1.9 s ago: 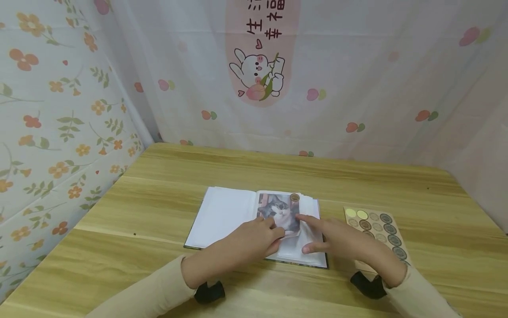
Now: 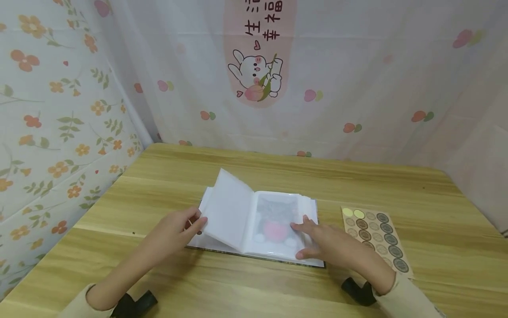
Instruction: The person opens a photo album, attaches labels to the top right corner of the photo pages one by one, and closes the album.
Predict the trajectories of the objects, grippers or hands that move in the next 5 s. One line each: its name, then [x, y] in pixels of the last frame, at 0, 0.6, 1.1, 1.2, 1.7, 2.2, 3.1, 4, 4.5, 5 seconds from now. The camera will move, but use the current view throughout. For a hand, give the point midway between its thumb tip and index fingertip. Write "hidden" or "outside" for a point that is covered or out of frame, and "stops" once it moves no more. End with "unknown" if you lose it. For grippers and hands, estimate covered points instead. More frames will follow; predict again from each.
left hand: [206, 226] [191, 240] [192, 239] [195, 237] [225, 229] [259, 233] [280, 252] [283, 251] [284, 248] [283, 246]

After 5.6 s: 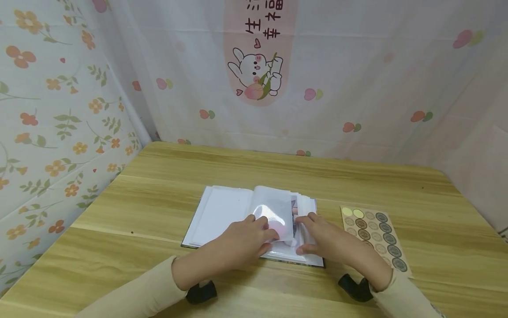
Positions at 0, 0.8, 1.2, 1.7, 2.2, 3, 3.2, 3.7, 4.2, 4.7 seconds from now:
translucent protective sheet: [271, 215] [257, 205] [239, 204] [231, 217] [227, 219] [224, 218] stops
left hand: [275, 244] [250, 235] [235, 231] [222, 231] [209, 231] [198, 241] [194, 242] [204, 234] [248, 235] [272, 240]

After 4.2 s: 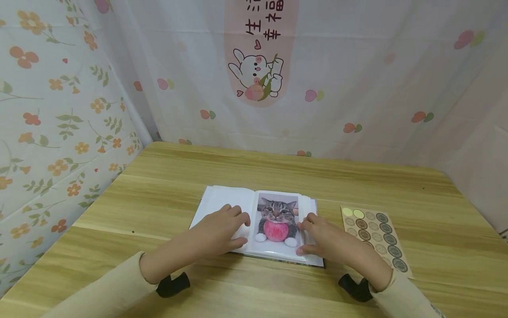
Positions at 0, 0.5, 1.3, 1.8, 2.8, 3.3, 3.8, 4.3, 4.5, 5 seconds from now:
left hand: [248, 235] [273, 240] [278, 244] stops
right hand: [301, 243] [301, 245] [304, 245] [316, 242] [371, 215] [374, 217] stops

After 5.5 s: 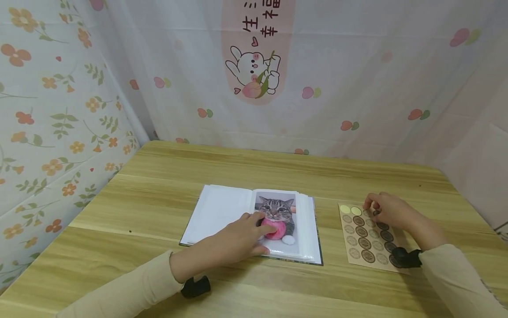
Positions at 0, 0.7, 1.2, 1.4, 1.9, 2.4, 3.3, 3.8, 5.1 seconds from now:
round tan label sticker: [367, 213] [367, 212] [367, 211] [366, 212] [367, 211] [368, 210] [350, 202] [309, 195] [290, 195]
right hand: [373, 216] [374, 216] [373, 213] [373, 212] [374, 209] [374, 207] [356, 199] [316, 192] [294, 193]

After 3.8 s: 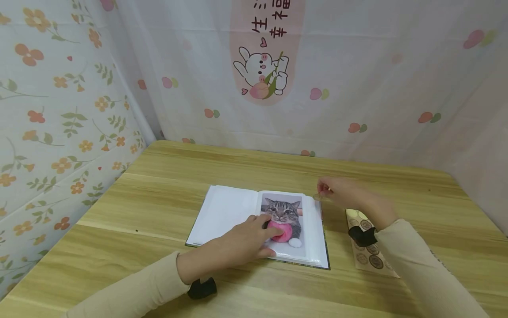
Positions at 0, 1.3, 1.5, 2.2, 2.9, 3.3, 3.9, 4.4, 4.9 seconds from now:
round tan label sticker: [317, 198] [297, 197] stops
right hand: [324, 194] [301, 195] [302, 196] [301, 197] [300, 200] [299, 200] [305, 198] [304, 232] [304, 239]

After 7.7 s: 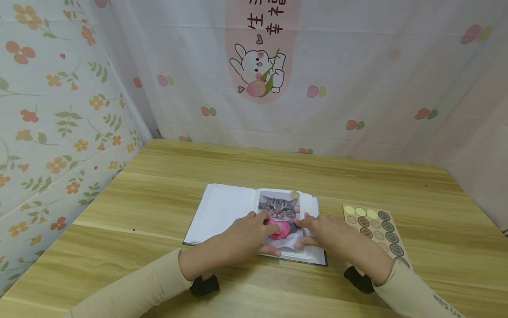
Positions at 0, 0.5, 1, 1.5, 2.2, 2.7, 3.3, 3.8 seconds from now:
album page with photo of tabby cat and apple: [278, 221] [279, 220] [278, 218] [277, 214] [275, 210] [259, 210] [237, 206] [228, 211]
left hand: [282, 245] [282, 242] [280, 238] [272, 234] [265, 234] [249, 232] [224, 217] [204, 222]
right hand: [298, 236] [298, 235] [302, 229] [306, 228] [304, 235] stops

